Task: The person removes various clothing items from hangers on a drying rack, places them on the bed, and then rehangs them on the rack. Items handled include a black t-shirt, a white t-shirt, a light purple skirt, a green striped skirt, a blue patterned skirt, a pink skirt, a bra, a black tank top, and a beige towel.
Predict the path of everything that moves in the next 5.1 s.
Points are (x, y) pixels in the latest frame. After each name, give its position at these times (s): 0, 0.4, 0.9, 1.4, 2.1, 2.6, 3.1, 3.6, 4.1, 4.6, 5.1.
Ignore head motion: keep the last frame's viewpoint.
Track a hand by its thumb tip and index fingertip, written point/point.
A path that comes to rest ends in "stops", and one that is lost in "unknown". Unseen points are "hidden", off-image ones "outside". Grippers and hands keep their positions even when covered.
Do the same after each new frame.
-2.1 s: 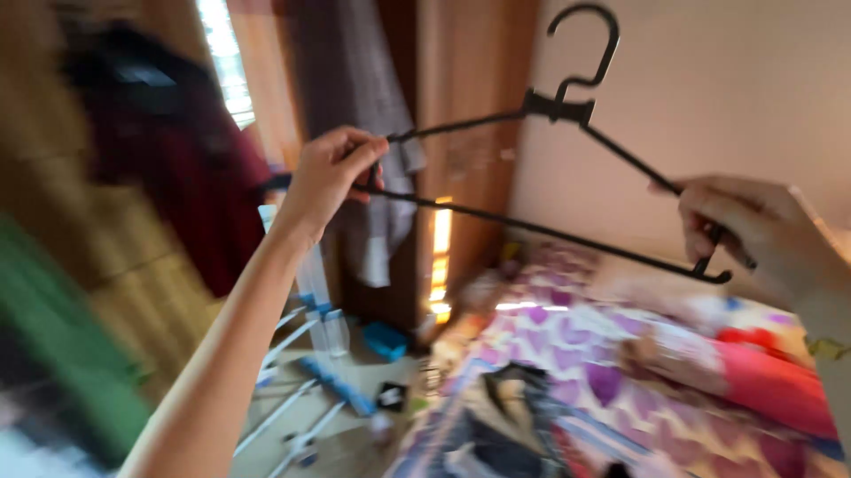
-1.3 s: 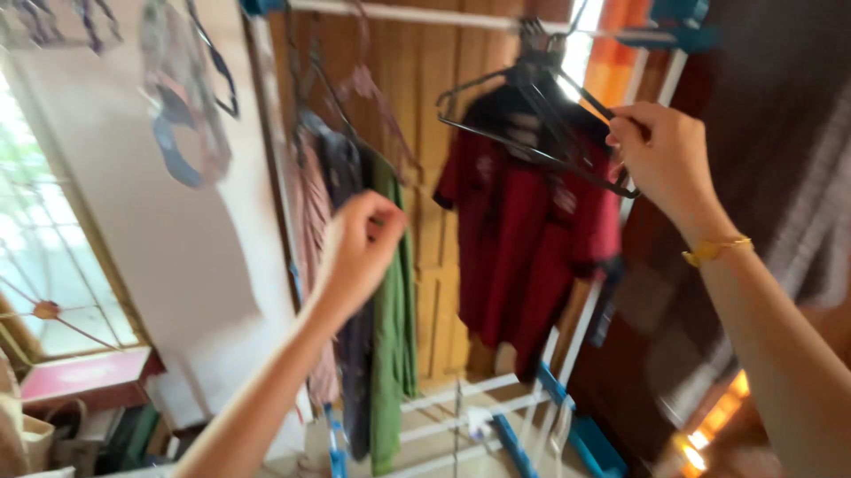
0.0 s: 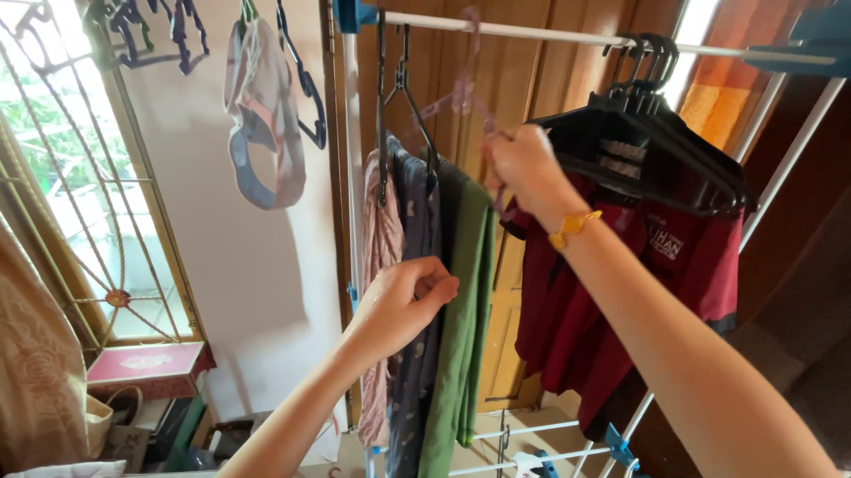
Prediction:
pink hanger with bow: (465, 126) (525, 104) outside hidden hidden hidden hidden hidden hidden hidden hidden
green striped skirt: (459, 312) (484, 300) outside hidden hidden hidden hidden hidden outside outside hidden
left hand: (451, 286)/(449, 294) (464, 290)/(465, 297) (650, 281)/(628, 261) unknown
right hand: (484, 140)/(485, 158) (574, 128)/(562, 141) outside unknown

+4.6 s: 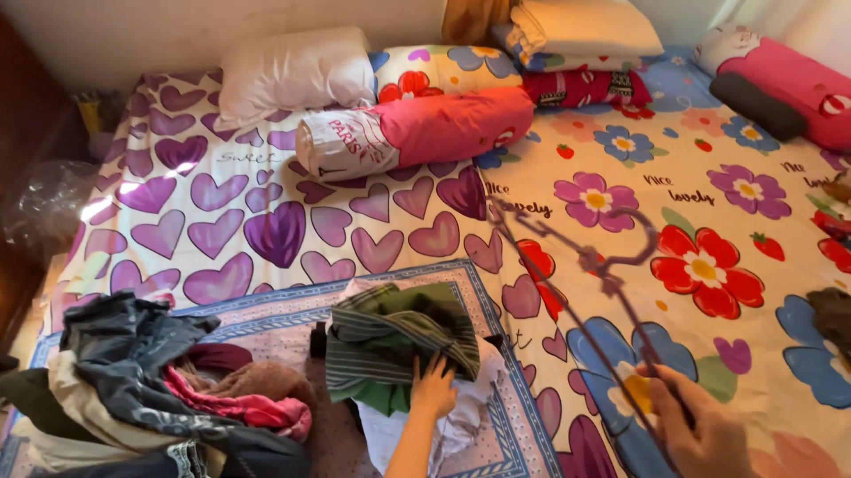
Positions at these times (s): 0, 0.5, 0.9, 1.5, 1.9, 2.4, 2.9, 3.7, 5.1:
pink hanger with bow: (589, 289) (610, 169) hidden hidden hidden hidden hidden hidden hidden
green striped skirt: (396, 343) (401, 375) stops
left hand: (458, 388)/(455, 369) (333, 119)/(386, 129) unknown
right hand: (656, 391)/(644, 371) (831, 286)/(749, 296) unknown

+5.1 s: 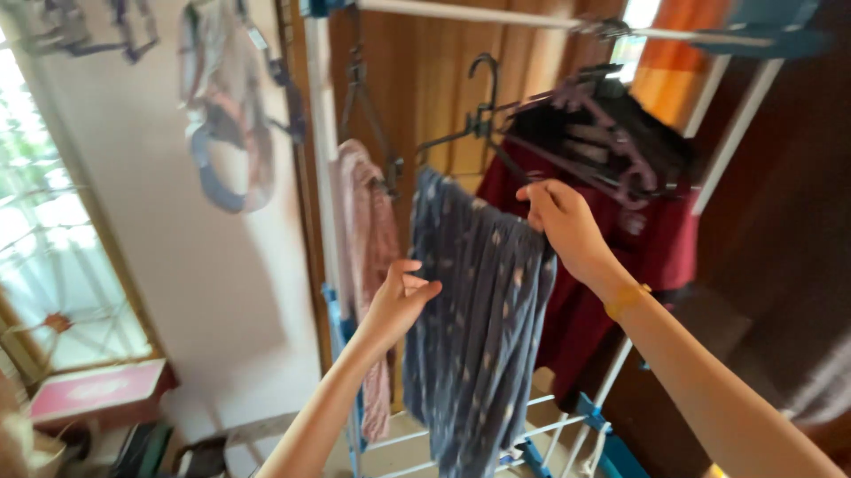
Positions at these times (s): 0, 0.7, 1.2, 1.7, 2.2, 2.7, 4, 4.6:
black plastic hanger: (479, 157) outside hidden hidden hidden hidden hidden hidden
blue floral skirt: (476, 319) outside hidden hidden hidden hidden outside outside
left hand: (442, 286)/(423, 269) outside unknown

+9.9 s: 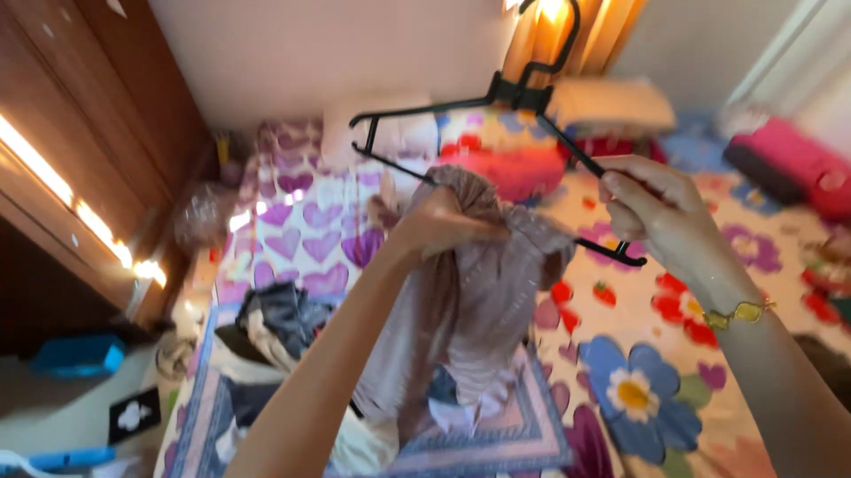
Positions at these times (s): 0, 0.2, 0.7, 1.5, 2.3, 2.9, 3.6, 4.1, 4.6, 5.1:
black plastic hanger: (508, 146) (497, 201) (613, 260) (578, 283) (501, 127) hidden hidden hidden hidden hidden
dusty pink skirt: (459, 285) (455, 304) (440, 253) (444, 316) (432, 325) stops
left hand: (509, 235)/(467, 218) (481, 249)/(474, 241) (440, 199)/(412, 226) (438, 341)/(438, 317) (245, 57)/(338, 78) unknown
right hand: (609, 181)/(586, 167) (566, 233)/(553, 238) (627, 288)/(623, 283) (600, 315)/(598, 309) (629, 160)/(597, 149) outside unknown

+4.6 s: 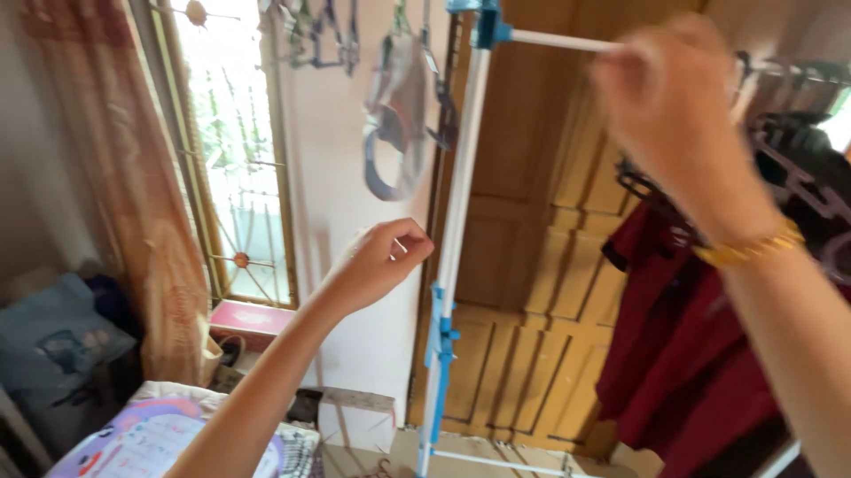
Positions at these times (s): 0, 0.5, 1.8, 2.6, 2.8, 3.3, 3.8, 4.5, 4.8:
light grey bra with pink trim: (395, 119) (395, 119) (407, 175) (412, 195) (402, 209) (380, 272) outside hidden hidden
green plastic hanger: (398, 33) (395, 31) (424, 33) (387, 11) (396, 39) (396, 39) hidden hidden hidden
left hand: (426, 246)/(426, 256) (313, 242)/(313, 252) (402, 122)/(405, 133) (414, 93)/(423, 97) (407, 123)/(408, 130) (367, 149)/(353, 166) outside unknown
right hand: (610, 68)/(621, 82) (432, 53)/(443, 74) (427, 134)/(418, 140) (445, 161)/(440, 165) (446, 168)/(441, 175) (484, 216)/(486, 221) outside unknown

